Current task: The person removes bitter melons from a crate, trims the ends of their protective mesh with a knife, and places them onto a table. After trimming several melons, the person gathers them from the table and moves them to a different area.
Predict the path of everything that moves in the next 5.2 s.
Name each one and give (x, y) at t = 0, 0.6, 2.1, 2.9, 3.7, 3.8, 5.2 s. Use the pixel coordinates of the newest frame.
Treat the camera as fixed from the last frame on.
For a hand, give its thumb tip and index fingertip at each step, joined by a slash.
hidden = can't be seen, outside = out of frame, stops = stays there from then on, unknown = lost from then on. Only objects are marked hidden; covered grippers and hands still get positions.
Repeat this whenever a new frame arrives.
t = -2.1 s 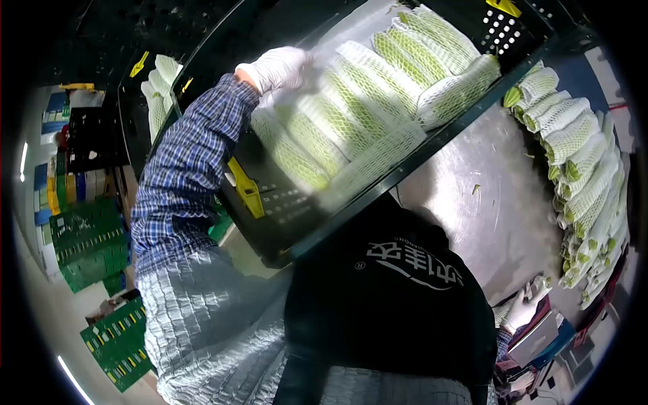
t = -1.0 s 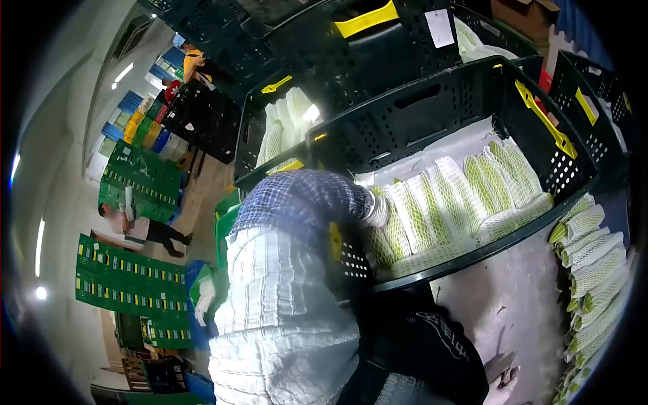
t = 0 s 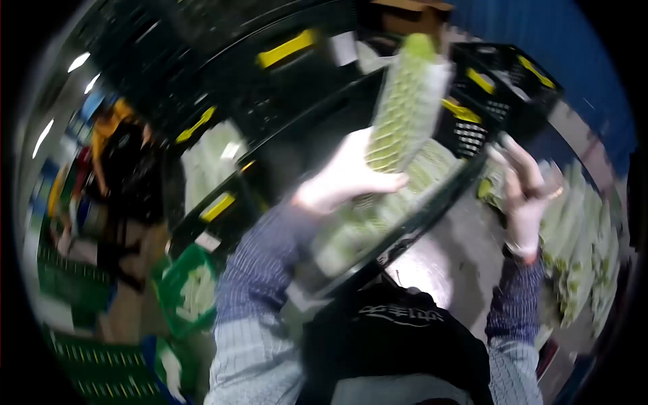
knife with curved blade: (542, 192) (400, 197) (354, 270) (371, 181) (423, 112) (394, 145) (515, 291)
bitter melon in white mesh: (405, 109) (377, 130) (364, 170) (334, 146) (353, 153) (354, 148) (529, 329)
left hand: (411, 183)/(414, 138) (414, 180)/(410, 143) (373, 160)/(357, 119) (309, 120)/(337, 120) (329, 117)/(371, 120) (319, 119)/(371, 117) (351, 171)/(349, 168)
right hand: (505, 167)/(507, 140) (406, 135)/(416, 127) (371, 211)/(362, 194) (402, 156)/(394, 118) (407, 151)/(405, 134) (378, 177)/(386, 137) (515, 304)/(525, 287)

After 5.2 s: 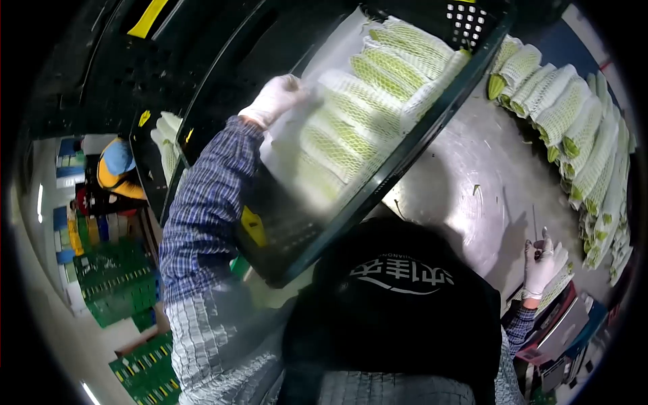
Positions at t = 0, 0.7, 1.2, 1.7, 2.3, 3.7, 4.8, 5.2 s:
knife with curved blade: (536, 231) (513, 221) (513, 217) (522, 136) (543, 45) (175, 110) (225, 267) (249, 268)
bitter melon in white mesh: (302, 178) (307, 172) (288, 160) (259, 35) (331, 94) (97, 132) (199, 116) (289, 199)
left hand: (305, 94)/(303, 91) (273, 168)/(284, 145) (253, 155)/(264, 130) (235, 146)/(247, 99) (281, 198)/(299, 137) (289, 174)/(292, 80) (285, 162)/(226, 96) (259, 132)/(223, 95)
right hand: (534, 247)/(548, 230) (510, 233)/(519, 215) (511, 232)/(520, 212) (534, 133)/(537, 90) (550, 59)/(554, 37) unknown

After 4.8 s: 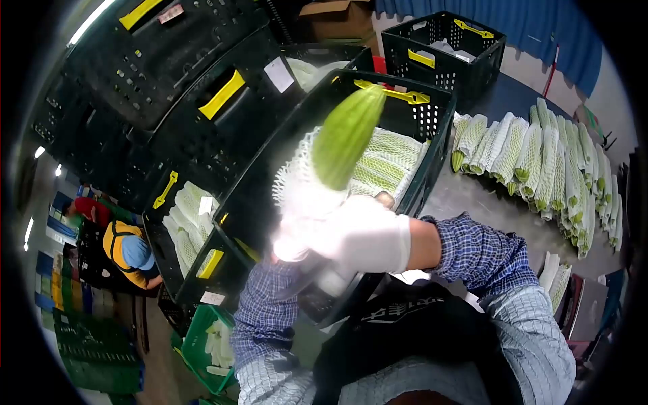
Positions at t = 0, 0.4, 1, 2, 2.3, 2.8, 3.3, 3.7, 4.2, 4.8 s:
knife with curved blade: (309, 271) (327, 269) (308, 303) (454, 76) (404, 158) hidden hidden hidden (518, 253) (508, 250)
bitter melon in white mesh: (329, 162) (368, 200) (268, 175) (337, 174) (354, 179) (356, 157) (510, 209) (540, 277) (540, 271) (540, 271)
bitter melon in white mesh: (351, 226) (351, 226) (351, 226) (351, 226) (351, 226) (351, 226) (351, 226) (351, 226) (344, 233) (343, 237)
left hand: (340, 212)/(312, 167) (323, 194)/(306, 168) (315, 198)/(317, 163) (341, 207)/(353, 181) (356, 210)/(345, 171) (356, 200)/(332, 158) (366, 214)/(360, 173) (342, 169)/(340, 155) (330, 235)/(339, 229) (334, 246)/(339, 236)
right hand: (320, 253)/(279, 217) (344, 253)/(308, 223) (324, 249)/(288, 239) (420, 110)/(422, 77) (384, 155)/(385, 104) (376, 190)/(373, 181) (499, 235)/(500, 208) (522, 288)/(533, 292) (520, 261)/(527, 243) (509, 260)/(513, 248)

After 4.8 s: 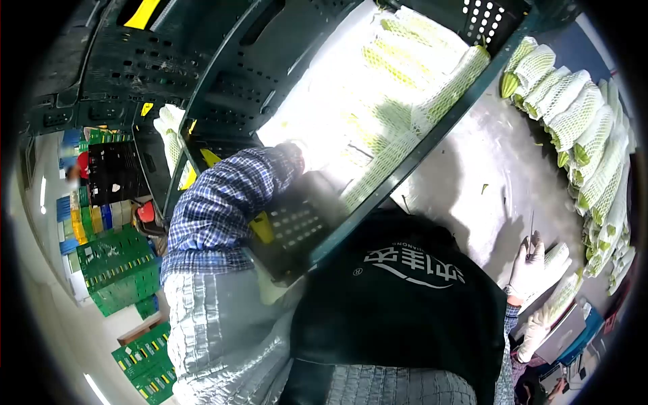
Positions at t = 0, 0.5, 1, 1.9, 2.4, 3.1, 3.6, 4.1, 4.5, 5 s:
knife with curved blade: (532, 231) (593, 179) (471, 4) (177, 258) (227, 257) (269, 262) (373, 223) (286, 30) (256, 45) (358, 194)
bitter melon in white mesh: (339, 147) (314, 80) (337, 117) (129, 135) (206, 66) (188, 131) (186, 214) (189, 241) (147, 190) (137, 189)
left hand: (330, 151)/(338, 138) (284, 84)/(274, 33) (348, 89)/(326, 12) (300, 211)/(297, 55) (277, 131)/(230, 29) (227, 71)/(237, 18) (199, 93)/(223, 29) (170, 118)/(196, 44) (194, 107)/(214, 42) (208, 129)/(219, 51)
right hand: (527, 244)/(537, 233) (550, 176)/(544, 153) (436, 64)/(349, 72) unknown

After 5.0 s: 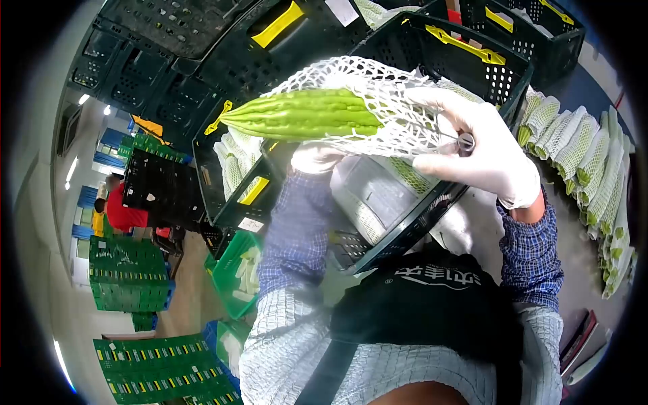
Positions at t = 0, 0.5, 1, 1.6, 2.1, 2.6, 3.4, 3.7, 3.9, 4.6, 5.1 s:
knife with curved blade: (446, 136) (269, 32) (440, 153) (498, 54) (491, 82) (572, 222) (583, 291) (572, 275) (570, 276) (564, 282) (570, 195)
bitter melon in white mesh: (329, 114) (363, 113) (364, 102) (365, 117) (455, 108) (553, 266) (575, 329) stops
bitter melon in white mesh: hidden hidden hidden hidden hidden hidden (384, 207) (384, 207) (392, 208) (382, 192) (394, 68)
left hand: (349, 118)/(354, 80) (377, 132)/(378, 92) (331, 88)/(353, 73) (327, 92)/(354, 84) (346, 114)/(411, 90) (357, 114)/(398, 103) (381, 165)/(378, 161) (356, 218)/(375, 209) (367, 218)/(374, 213) (349, 202)/(365, 192) (379, 127)/(376, 84)
right hand: (417, 159)/(411, 98) (346, 51)/(328, 29) (463, 124)/(452, 93) (517, 72)/(521, 42) (464, 133)/(446, 92) (555, 266)/(566, 255) (580, 300)/(591, 292) (570, 280)/(579, 271) (567, 282)/(576, 273) (561, 291)/(570, 280) (567, 206)/(573, 182)

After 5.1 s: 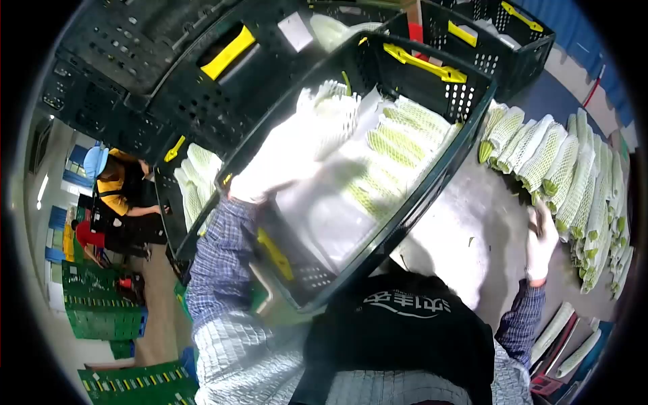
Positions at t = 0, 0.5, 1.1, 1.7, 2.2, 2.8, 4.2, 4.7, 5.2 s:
knife with curved blade: (536, 211) (374, 197) (323, 277) (337, 304) (460, 152) (443, 101) (331, 177) (321, 231) (328, 217)
bitter melon in white mesh: (326, 119) (345, 157) (280, 178) (314, 203) (346, 180) (353, 183) (249, 143) (273, 147) (292, 146)
left hand: (324, 167)/(323, 118) (395, 190)/(398, 137) (334, 176)/(338, 134) (327, 201)/(342, 156) (355, 198)/(356, 154) (375, 200)/(365, 135) (330, 169)/(324, 124) (349, 182)/(337, 116) (357, 190)/(366, 142)
right hand: (532, 221)/(538, 197) (395, 155)/(388, 110) (367, 230)/(351, 223) (351, 259)/(359, 256) (441, 141)/(432, 118) (436, 129)/(430, 113) (337, 177)/(320, 123) (333, 154)/(316, 128) (339, 152)/(325, 104)

